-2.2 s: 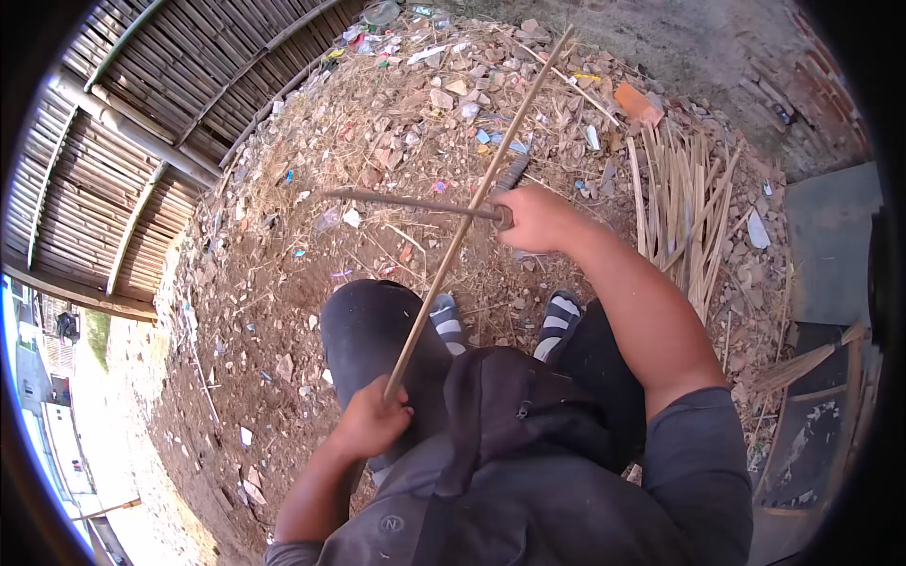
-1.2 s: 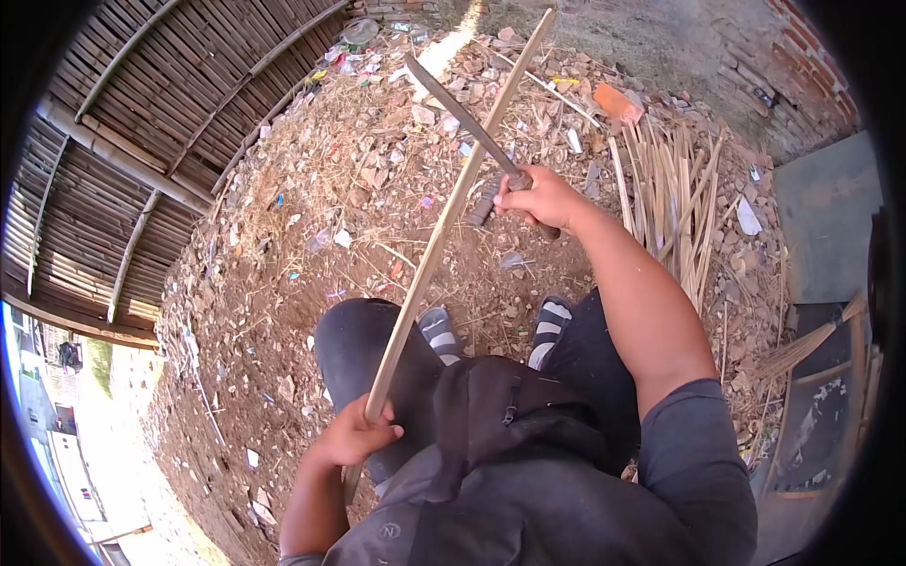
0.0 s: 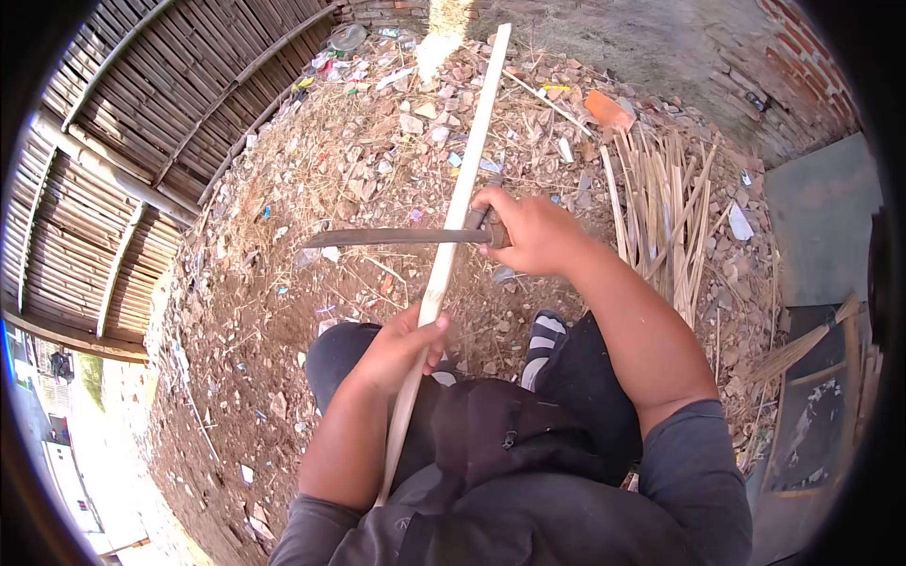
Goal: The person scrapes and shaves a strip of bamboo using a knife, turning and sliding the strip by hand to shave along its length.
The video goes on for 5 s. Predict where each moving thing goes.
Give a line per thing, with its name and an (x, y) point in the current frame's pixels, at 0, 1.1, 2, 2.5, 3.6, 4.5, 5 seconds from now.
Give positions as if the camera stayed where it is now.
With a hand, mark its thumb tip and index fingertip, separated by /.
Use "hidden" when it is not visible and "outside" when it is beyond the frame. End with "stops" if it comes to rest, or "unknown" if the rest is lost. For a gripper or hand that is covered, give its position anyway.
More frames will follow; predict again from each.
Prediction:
long bamboo strip: (443, 262) (429, 279) (434, 280) (438, 295) (465, 279) (430, 273) (433, 294)
long knife with wooden handle: (418, 236) (403, 263) (407, 248) (427, 203) (527, 107) (421, 250) (407, 255)
left hand: (449, 318)/(449, 323) (439, 327)/(428, 325) (441, 332)/(427, 326) (448, 338)/(436, 335) (463, 358)/(456, 329) (445, 311)/(436, 317) (443, 326)/(427, 320)
right hand: (490, 249)/(494, 229) (479, 271)/(475, 255) (482, 256)/(480, 243) (488, 235)/(490, 226) (509, 187)/(509, 184) (493, 262)/(495, 244) (477, 271)/(476, 254)

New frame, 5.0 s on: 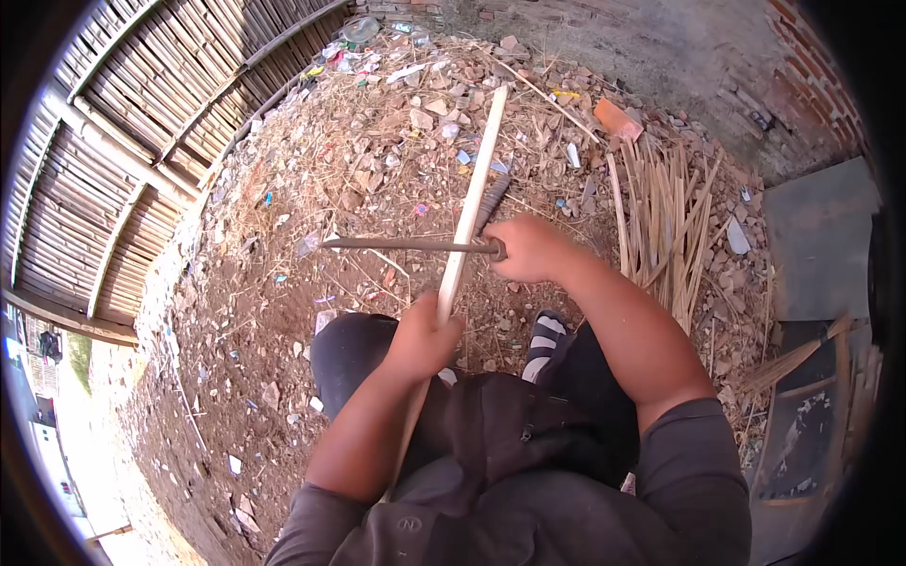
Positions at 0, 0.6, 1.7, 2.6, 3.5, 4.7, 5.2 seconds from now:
long knife with wooden handle: (425, 245) (425, 244) (421, 259) (431, 227) (434, 253) (457, 181) (438, 228)
right hand: (494, 265)/(493, 248) (494, 261)/(491, 247) (498, 258)/(495, 244) (499, 245)/(498, 233) (507, 253)/(504, 238) (520, 227)/(517, 208) (508, 242)/(504, 226)

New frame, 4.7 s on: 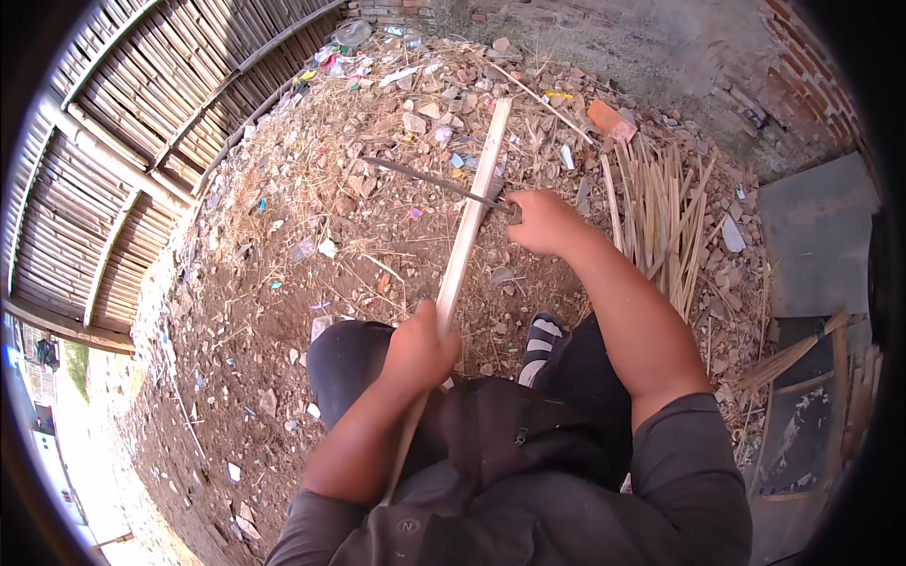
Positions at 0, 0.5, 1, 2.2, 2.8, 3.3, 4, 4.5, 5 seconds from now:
long bamboo strip: (449, 294) (451, 295) (449, 287) (465, 282) (444, 287) (444, 290) (445, 296) (450, 293) (463, 291)
long knife with wooden handle: (450, 187) (432, 234) (421, 240) (556, 111) (443, 240) (432, 213) (438, 193) (449, 199) (492, 143)
left hand: (454, 327)/(433, 323) (455, 331)/(435, 326) (454, 328)/(437, 324) (474, 328)/(473, 319) (461, 325)/(460, 304) (462, 331)/(456, 312) (464, 335)/(453, 316) (466, 339)/(455, 319) (479, 340)/(473, 323)
right hand: (515, 232)/(511, 213) (502, 247)/(499, 231) (498, 247)/(498, 234) (570, 181)/(580, 167) (519, 259)/(516, 237) (506, 242)/(511, 227) (505, 232)/(509, 222) (521, 232)/(524, 217) (546, 202)/(551, 188)

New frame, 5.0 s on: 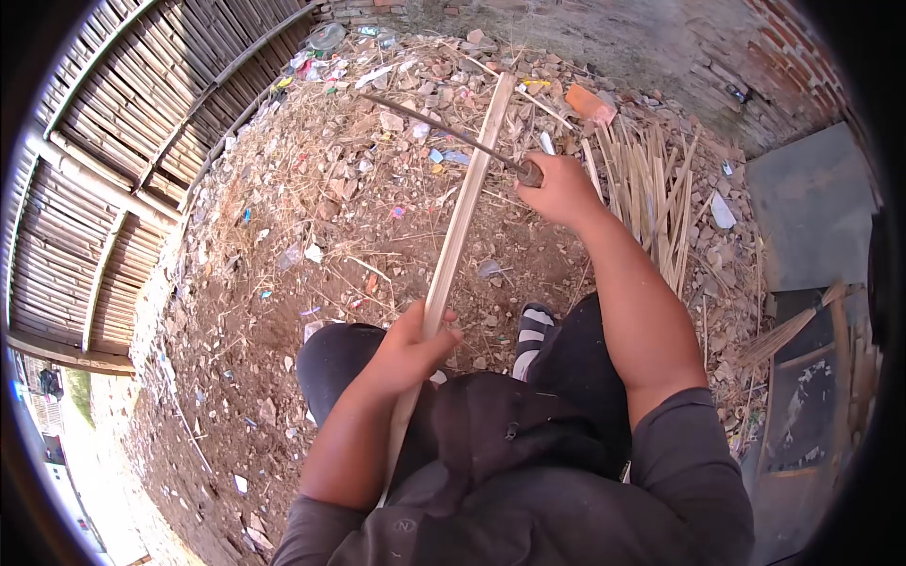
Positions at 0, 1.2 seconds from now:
long bamboo strip: (440, 287) (460, 270)
long knife with wooden handle: (462, 136) (518, 94)
left hand: (460, 336)/(454, 319) (444, 325)/(455, 343)
right hand: (521, 191)/(525, 176) (547, 158)/(555, 149)

